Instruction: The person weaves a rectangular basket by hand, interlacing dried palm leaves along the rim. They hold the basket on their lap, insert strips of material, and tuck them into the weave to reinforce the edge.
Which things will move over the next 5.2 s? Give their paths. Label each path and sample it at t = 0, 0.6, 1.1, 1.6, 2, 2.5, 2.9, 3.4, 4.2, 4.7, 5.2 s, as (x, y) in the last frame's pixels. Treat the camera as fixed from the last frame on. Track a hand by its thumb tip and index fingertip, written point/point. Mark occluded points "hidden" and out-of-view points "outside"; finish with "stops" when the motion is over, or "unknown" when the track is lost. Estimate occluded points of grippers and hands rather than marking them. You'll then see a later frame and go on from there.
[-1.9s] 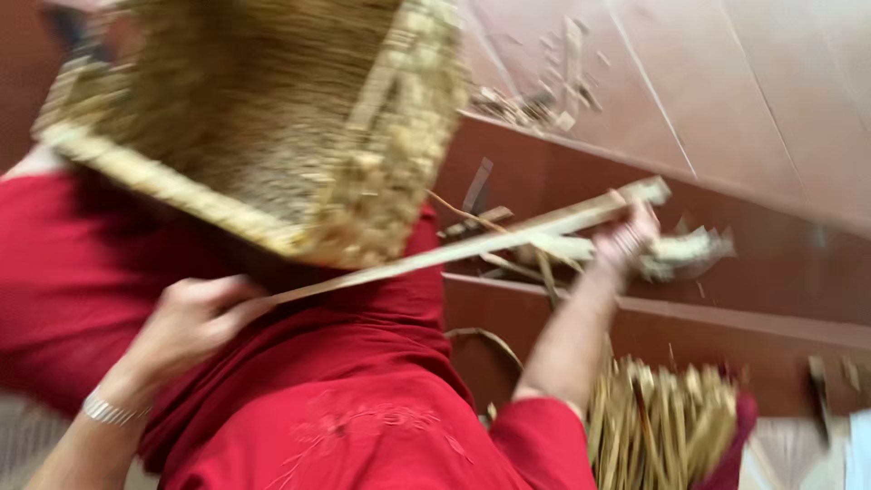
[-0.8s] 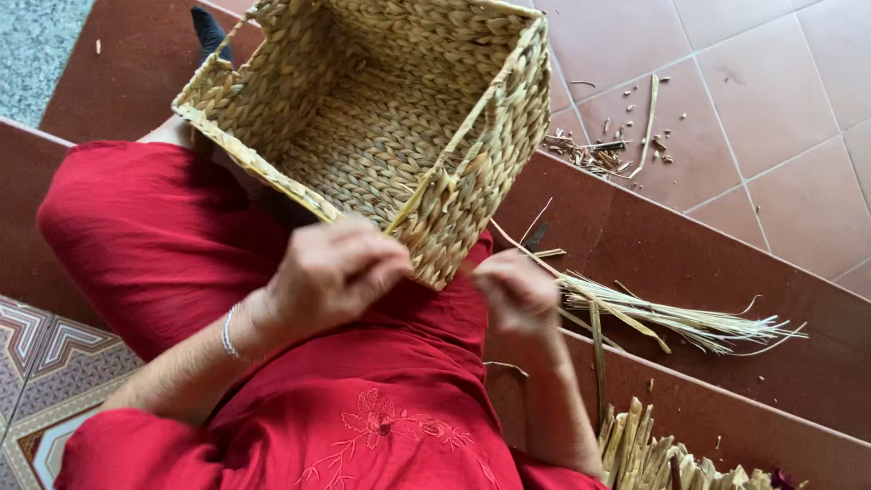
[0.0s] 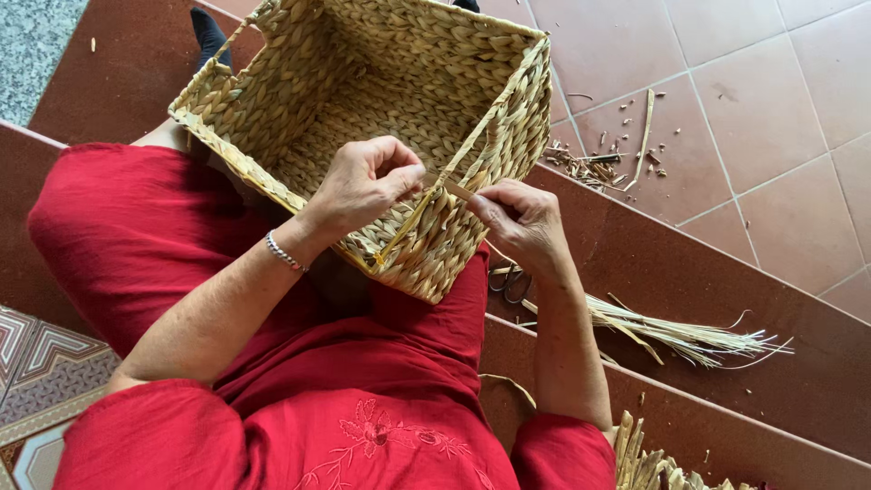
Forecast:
rectangular woven basket: (370, 125) (381, 126) (388, 129) (385, 122) (383, 122) (392, 115) (404, 125) (414, 111) (423, 106) (428, 103) (428, 95)
long dried palm leaf strip: (460, 193) (497, 212) (485, 248) (409, 296) (394, 287) (265, 180) (223, 85) (265, 86) (464, 133) (489, 99) (524, 67)
left hand: (420, 172)/(421, 175) (452, 194)/(450, 189) (472, 198)/(454, 199) (459, 217)/(465, 190) (436, 196)/(450, 197) (284, 130)/(300, 135) (184, 64)/(169, 46) (159, 63)/(134, 22) (463, 150)/(469, 144) (485, 170)/(494, 164) (504, 170)/(500, 168)
right hand: (475, 202)/(475, 202) (526, 224)/(523, 226) (492, 266)/(494, 278) (459, 275)/(454, 271) (473, 203)/(466, 191) (481, 185)/(478, 197) (494, 196)/(489, 196) (513, 188)/(504, 188) (513, 196)/(517, 179) (516, 190)/(520, 167) (521, 179)/(547, 140)

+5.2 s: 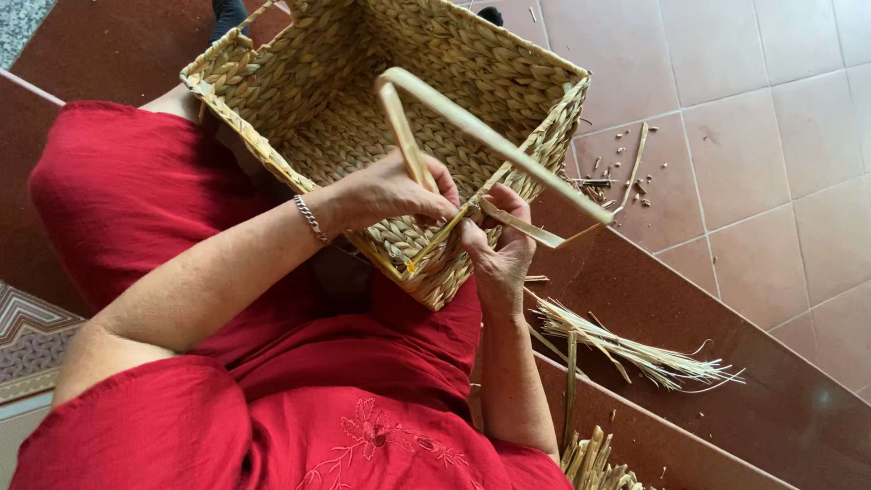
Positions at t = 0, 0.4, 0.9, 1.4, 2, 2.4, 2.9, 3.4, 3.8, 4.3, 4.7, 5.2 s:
rectangular woven basket: (397, 133) (398, 132) (407, 132) (413, 120) (418, 114) (418, 117) (431, 119) (457, 115) (458, 111) (462, 100) (448, 103) (443, 104)
long dried palm leaf strip: (476, 129) (451, 167) (461, 154) (498, 231) (482, 234) (522, 323) (527, 303) (508, 256) (508, 268) (523, 328) (461, 254) (339, 67)
left hand: (451, 212)/(450, 209) (454, 208)/(458, 201) (468, 203)/(469, 204) (469, 206)/(490, 191) (471, 222)/(495, 198) (467, 226)/(494, 198) (502, 206)/(482, 212) (507, 212)/(499, 210) (517, 212)/(509, 198) (520, 221)/(526, 194) (483, 163)/(492, 183) (291, 8)/outside
right hand: (467, 220)/(492, 190) (473, 231)/(495, 209) (480, 227)/(485, 226) (531, 263)/(528, 262) (586, 373)/(588, 377) (579, 432)/(583, 442) (555, 334)/(561, 317) (505, 268)/(511, 280) (505, 289)/(504, 303) (538, 300)/(516, 306) (509, 206)/(524, 202) (507, 215)/(522, 198)

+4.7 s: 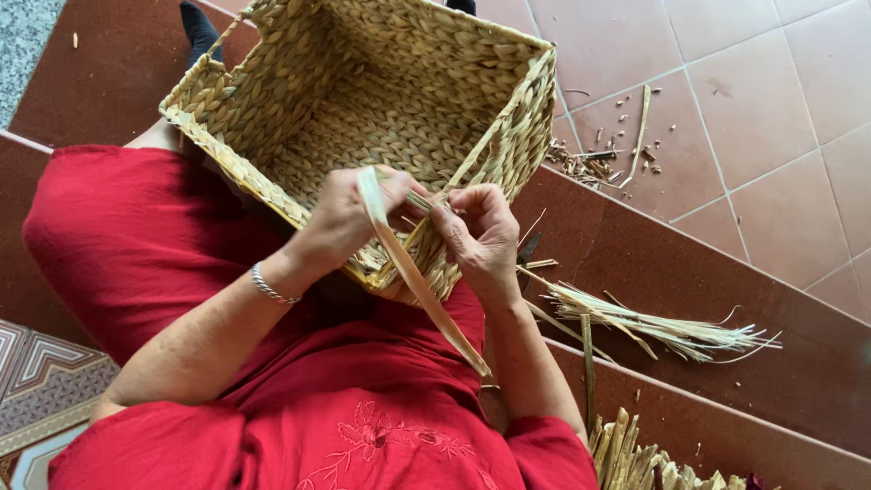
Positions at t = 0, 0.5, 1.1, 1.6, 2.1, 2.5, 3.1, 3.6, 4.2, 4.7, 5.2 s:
rectangular woven basket: (370, 129) (369, 129) (361, 129) (360, 130) (359, 132) (352, 133) (349, 133) (342, 136) stops
long dried palm leaf strip: (401, 259) (269, 114) (255, 110) (248, 127) (384, 207) (364, 201) (388, 186) (363, 201) (447, 248) (488, 292) (500, 315)
left hand: (405, 178)/(420, 193) (223, 70)/(222, 57) (106, 45)/(112, 40) (135, 35)/(205, 74) (380, 157)/(383, 157) (401, 200)/(413, 191) (420, 210)/(418, 203) (410, 215)/(418, 204) (405, 196)/(411, 197) (409, 230)/(418, 212) (413, 231)/(421, 214)
right hand: (443, 210)/(458, 204) (441, 219)/(454, 201) (431, 220)/(448, 212) (430, 238)/(431, 221) (425, 238)/(433, 212) (430, 242)/(430, 214) (423, 247)/(436, 220) (418, 236)/(432, 224) (503, 285)/(500, 283) (579, 368)/(576, 370) (577, 408)/(581, 417)

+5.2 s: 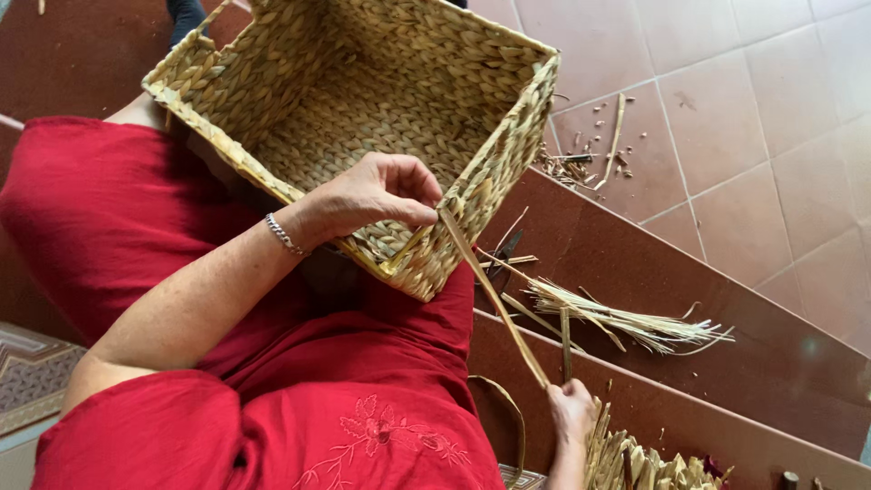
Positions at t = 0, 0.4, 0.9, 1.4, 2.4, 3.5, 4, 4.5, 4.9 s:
rectangular woven basket: (365, 125) (375, 132) (383, 131) (396, 143) (401, 140) (370, 132) (376, 133) (372, 130) (369, 128)
long dried palm leaf strip: (494, 299) (483, 292) (455, 267) (450, 305) (254, 121) (385, 209) (371, 195) (386, 194) (369, 205)
left hand: (429, 214)/(435, 199) (459, 218)/(438, 215) (461, 209)/(438, 217) (445, 276)/(463, 215) (165, 62)/(179, 66) (382, 161)/(391, 181) (417, 219)/(405, 196) (428, 223)/(418, 206) (418, 225)/(427, 215)
right hand: (557, 388)/(561, 396) (503, 301)/(504, 282) (451, 292)/(467, 313) (443, 348)/(447, 337) (457, 262)/(463, 242) (427, 255)/(439, 232) (430, 264)/(449, 232) stops

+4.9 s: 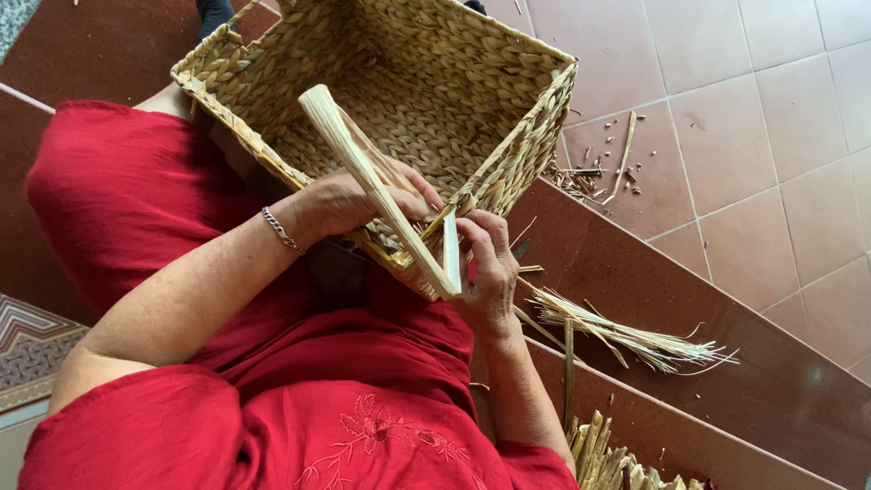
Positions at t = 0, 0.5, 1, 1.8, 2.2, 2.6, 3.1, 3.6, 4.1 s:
rectangular woven basket: (386, 122) (386, 120) (379, 112) (376, 116) (395, 126) (420, 131) (472, 151) (466, 149) (462, 145)
long dried palm leaf strip: (381, 193) (407, 199) (480, 248) (475, 309) (457, 260) (455, 285) (470, 340) (416, 322) (285, 139)
left hand: (426, 214)/(434, 206) (432, 194)/(438, 200) (431, 220)/(438, 207) (430, 221)/(433, 206) (446, 239)/(435, 224) (448, 241)/(441, 245) (479, 287)/(478, 243) (446, 236)/(445, 241) (225, 85)/(246, 94)
right hand: (434, 248)/(459, 219) (450, 234)/(457, 235) (542, 325)/(541, 332) (518, 386)/(525, 378) (463, 281)/(465, 275) (446, 313)/(460, 327) (473, 413)/(473, 398) (490, 249)/(496, 241) (483, 260)/(489, 237)

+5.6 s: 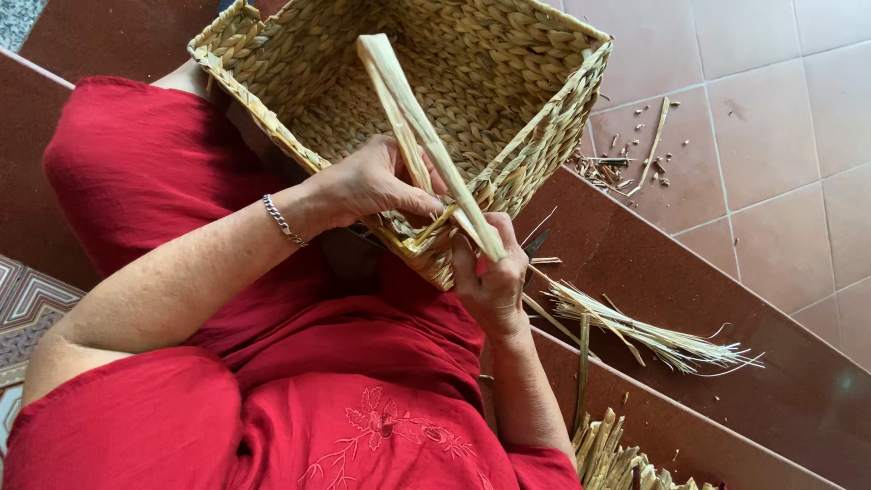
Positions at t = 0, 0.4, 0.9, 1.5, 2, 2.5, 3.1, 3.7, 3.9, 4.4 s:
rectangular woven basket: (408, 109) (408, 105) (396, 95) (389, 90) (393, 90) (412, 102) (409, 100) stops
long dried palm leaf strip: (433, 147) (441, 138) (460, 188) (475, 289) (464, 303) (453, 262) (444, 308) (370, 206) (296, 102) (304, 122)
left hand: (440, 207)/(439, 189) (443, 206)/(444, 186) (438, 184)/(443, 182) (429, 209)/(437, 195) (448, 211)/(438, 202) (447, 228)/(451, 201) (446, 267)/(468, 202) (388, 157)/(396, 145) (271, 68)/(286, 84) (204, 38)/outside
right hand: (459, 233)/(460, 217) (447, 223)/(457, 207) (498, 258)/(499, 249) (518, 389)/(518, 387) (508, 362)/(506, 341) (453, 289)/(460, 303) (426, 358)/(448, 356) (449, 206)/(448, 194) (448, 205)/(450, 190) (420, 259)/(442, 228)

